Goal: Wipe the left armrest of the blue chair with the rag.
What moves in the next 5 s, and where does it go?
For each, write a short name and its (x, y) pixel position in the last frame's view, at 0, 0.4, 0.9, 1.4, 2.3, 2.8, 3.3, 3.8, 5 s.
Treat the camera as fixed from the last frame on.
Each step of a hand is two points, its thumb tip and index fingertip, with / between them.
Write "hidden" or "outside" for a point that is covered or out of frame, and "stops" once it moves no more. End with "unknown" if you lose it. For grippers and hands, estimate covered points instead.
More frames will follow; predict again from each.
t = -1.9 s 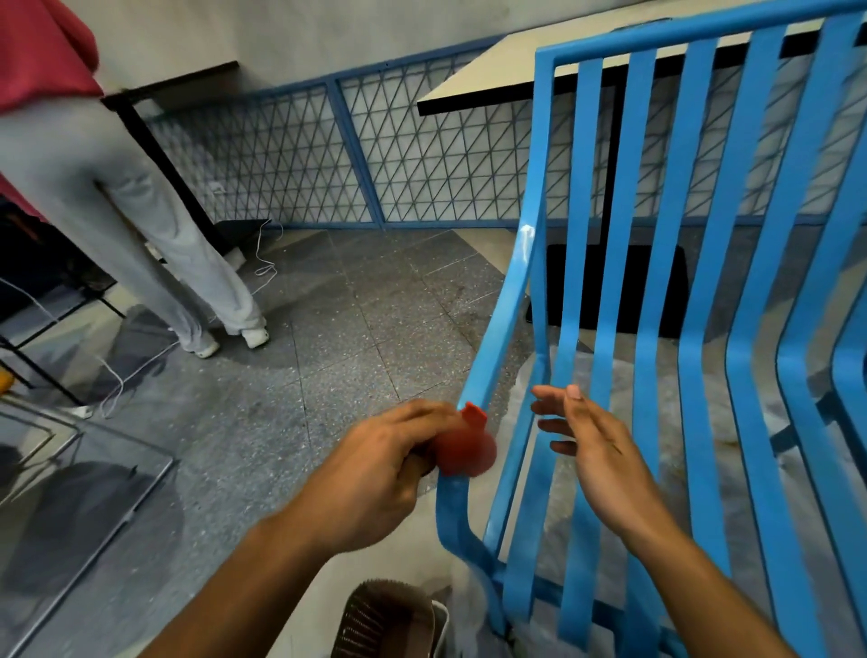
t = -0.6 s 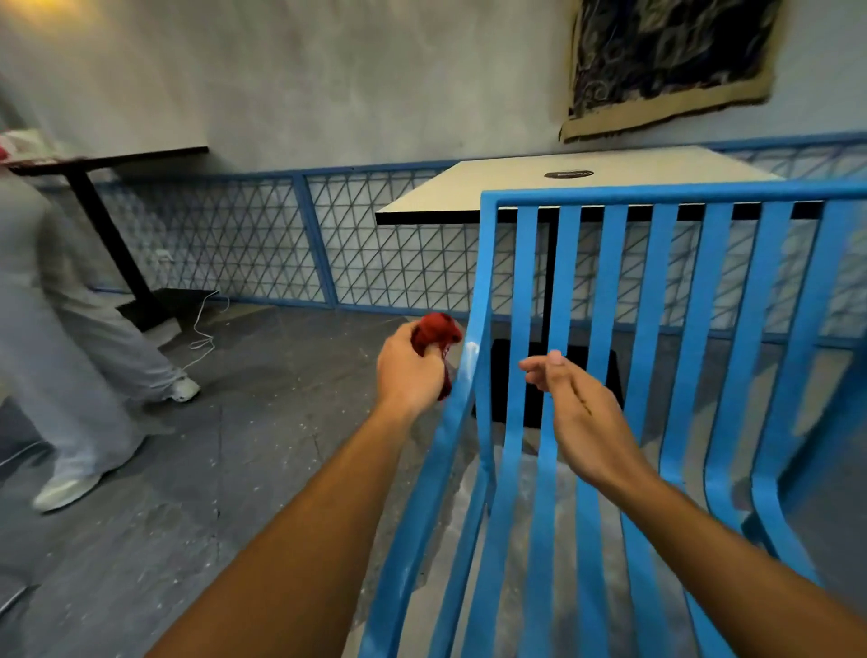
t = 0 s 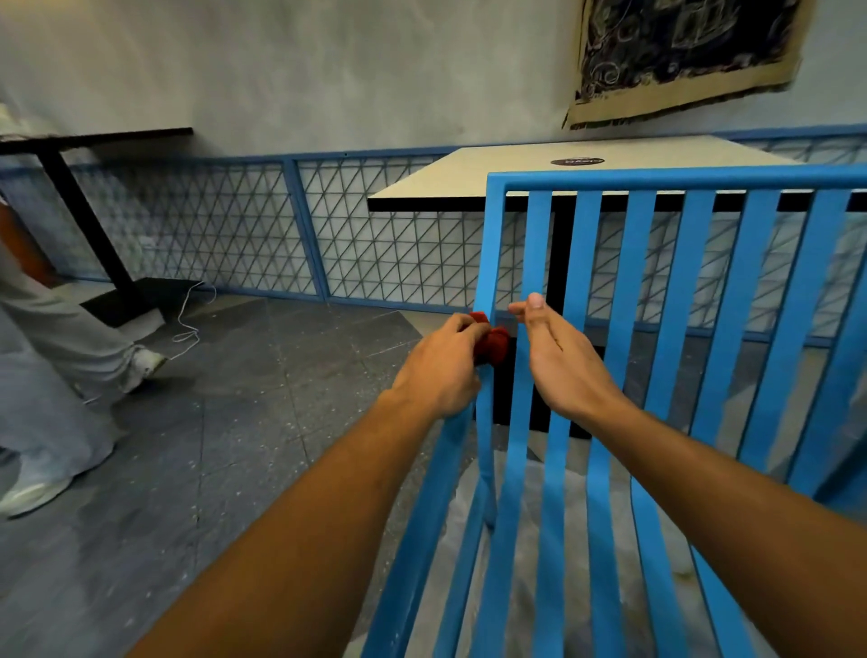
red rag: (489, 343) (479, 400) (458, 472) (428, 567) outside (338, 649) (454, 412) (483, 463) outside
left hand: (474, 368)/(488, 319) (463, 416)/(480, 371) (435, 495)/(463, 440) (387, 595)/(436, 526) outside outside/(350, 560) (465, 450)/(448, 376) (479, 482)/(495, 445) outside
right hand: (536, 293)/(507, 305) (519, 307)/(488, 341) (488, 336)/(460, 377) (466, 395)/(444, 437) outside outside/(374, 642) (507, 531)/(479, 547) (516, 556)/(485, 559) outside

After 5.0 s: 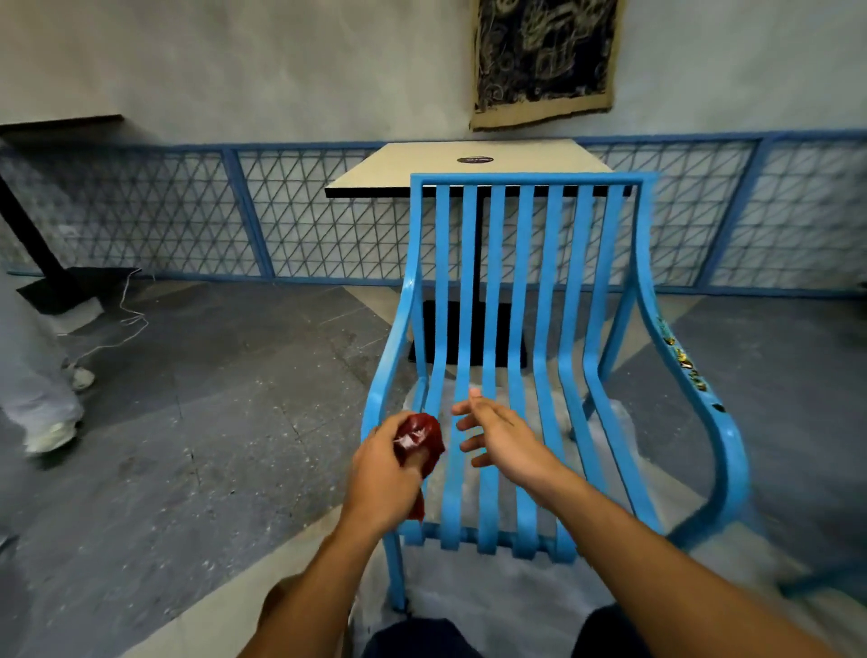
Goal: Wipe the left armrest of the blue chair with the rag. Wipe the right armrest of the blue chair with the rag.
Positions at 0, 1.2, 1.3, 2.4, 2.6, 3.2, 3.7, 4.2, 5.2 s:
red rag: (417, 445) (730, 412) (741, 397) (761, 432) (745, 415) (768, 490) (766, 481) (731, 436) (788, 515)
left hand: (424, 448)/(424, 418) (736, 421)/(732, 382) (745, 405)/(743, 366) (748, 438)/(755, 403) (736, 422)/(739, 389) (745, 515)/(769, 473) (747, 502)/(765, 458) (737, 444)/(720, 413) (740, 535)/(788, 484)
right hand: (472, 385)/(450, 412) outside/(807, 456) outside/(798, 449) outside/(788, 472) outside/(791, 469) outside/(799, 484) outside/(799, 492) outside/(781, 480) (767, 502)/(771, 506)

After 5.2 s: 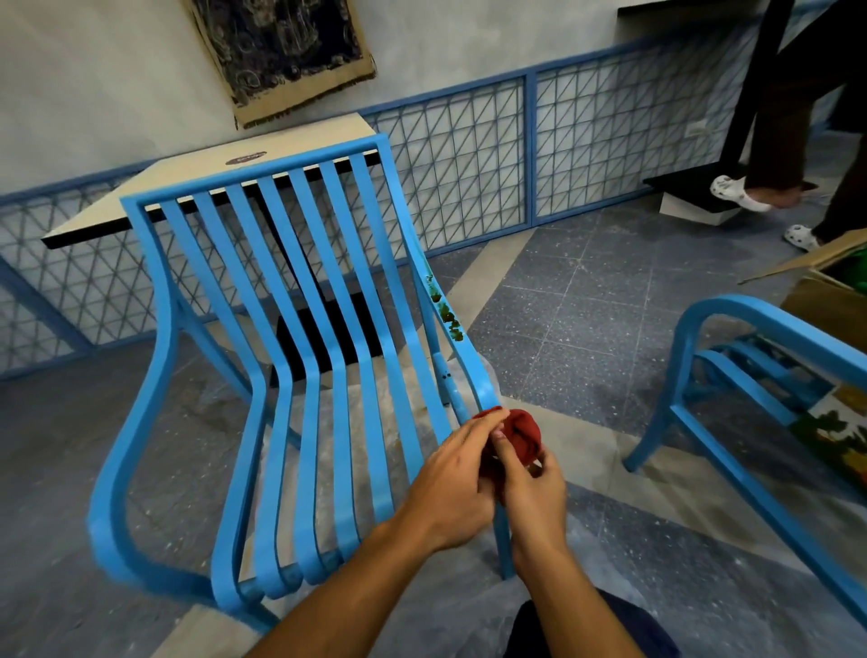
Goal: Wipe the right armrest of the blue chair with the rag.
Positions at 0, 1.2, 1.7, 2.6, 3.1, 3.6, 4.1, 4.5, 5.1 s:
red rag: (516, 438) (504, 448) (507, 478) (506, 501) (508, 501) (508, 516) (507, 542) (508, 557) (508, 544)
left hand: (481, 475)/(507, 410) (480, 392)/(494, 368) (481, 393)/(494, 367) (491, 425)/(487, 417) (491, 425)/(487, 416) stops
right hand: (496, 434)/(512, 432) (495, 450)/(516, 430) (500, 479)/(512, 466) (500, 502)/(510, 489) (502, 501)/(506, 491) (503, 523)/(504, 513) (500, 545)/(509, 542) (503, 561)/(506, 558) (506, 548)/(505, 545)

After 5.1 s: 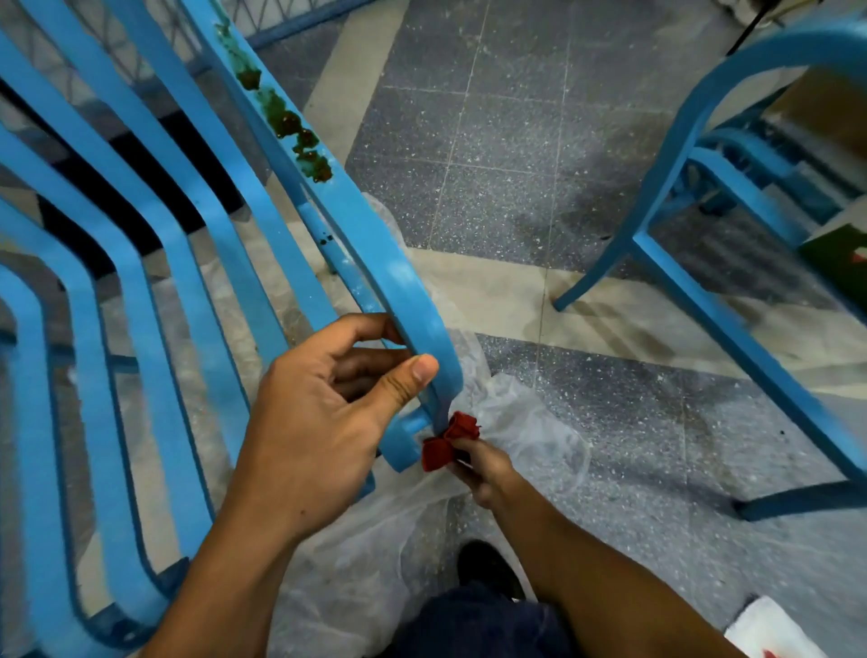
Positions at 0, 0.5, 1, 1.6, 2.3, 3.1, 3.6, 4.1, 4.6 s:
red rag: (450, 440) (453, 418) (487, 411) (332, 420) (233, 34) (343, 150) (348, 128) (389, 200) (316, 173)
left hand: (435, 367)/(428, 334) (432, 359)/(418, 341) (439, 427)/(408, 361) (327, 418)/(224, 255) (216, 38)/outside (357, 226)/(333, 103) (339, 176)/(321, 59) (359, 275)/(376, 109) (290, 130)/(311, 127)
right hand: (448, 446)/(446, 441) (451, 422)/(450, 421) (477, 427)/(477, 406) (363, 431)/(305, 345) (433, 96)/(373, 149) (470, 146)/(390, 194) (476, 114)/(399, 158) (478, 108)/(400, 187) (392, 106)/(371, 92)

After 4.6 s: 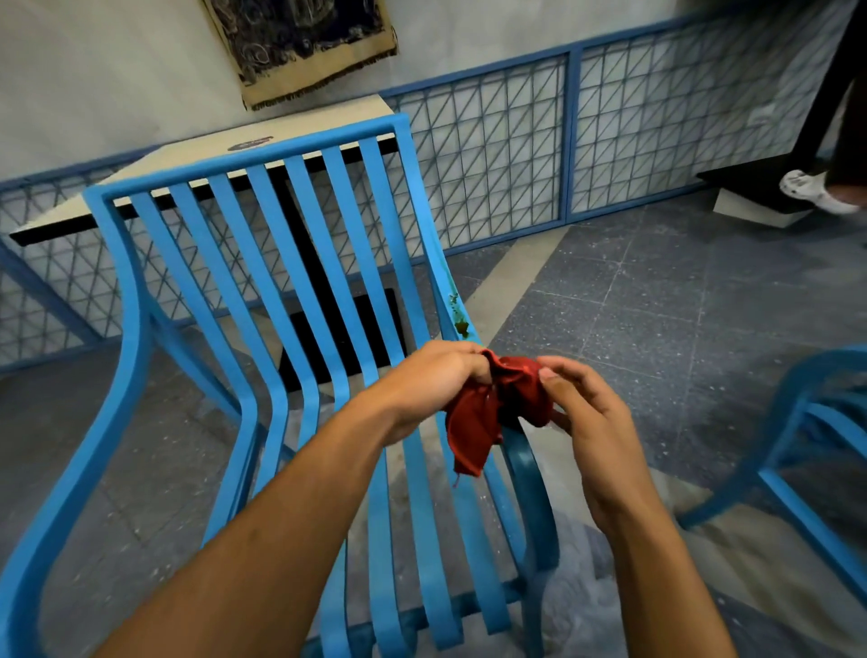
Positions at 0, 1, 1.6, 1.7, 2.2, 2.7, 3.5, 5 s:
red rag: (494, 402) (519, 418) (521, 428) (525, 440) (531, 450) (490, 355) (468, 284) (459, 298)
left hand: (488, 381)/(498, 380) (527, 415)/(513, 387) (512, 431)/(508, 394) (513, 443)/(509, 398) (523, 459)/(516, 409) (485, 348)/(476, 330) (457, 274)/(449, 265) (446, 286)/(444, 278)
right hand: (542, 377)/(532, 367) (617, 349)/(551, 379) (605, 348)/(541, 377) (604, 350)/(540, 375) (600, 346)/(536, 375) (562, 322)/(504, 344) (556, 309)/(503, 326) (575, 312)/(519, 337)

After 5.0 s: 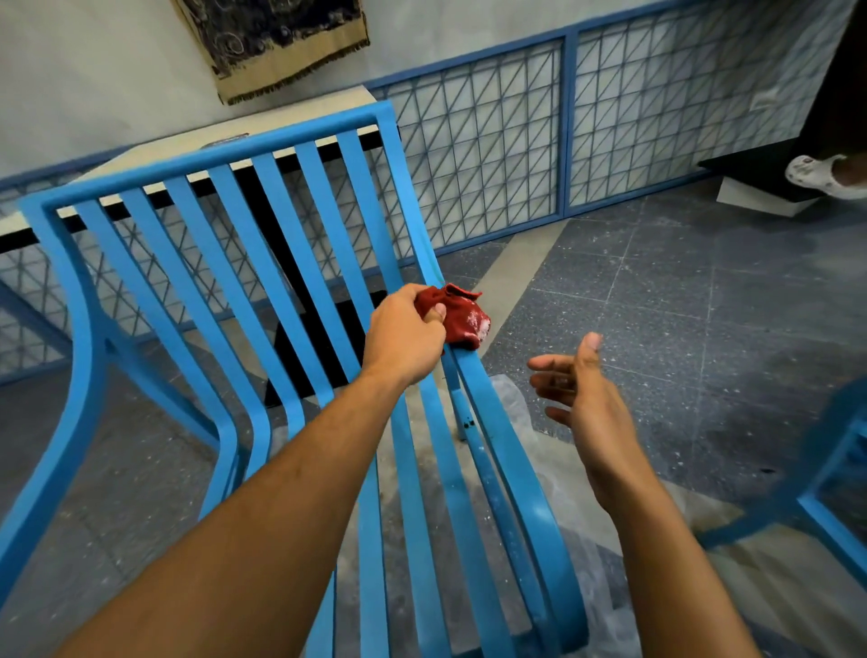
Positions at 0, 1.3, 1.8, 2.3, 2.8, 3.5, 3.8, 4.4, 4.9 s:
red rag: (457, 315) (474, 450) (450, 358) (443, 358) (417, 201) (439, 239) (453, 294) (483, 374) (481, 350)
left hand: (441, 302)/(438, 292) (462, 436)/(477, 404) (462, 383)/(432, 332) (442, 359)/(431, 336) (426, 225)/(402, 183) (432, 260)/(426, 235) (446, 314)/(447, 285) (475, 382)/(492, 365) (472, 368)/(484, 344)
right hand: (598, 335)/(529, 362) (491, 409)/(480, 362) (478, 371)/(475, 347) (487, 343)/(456, 372) (531, 333)/(476, 348) (544, 340)/(482, 354) (542, 341)/(481, 357) (565, 337)/(506, 364) (575, 333)/(515, 362)

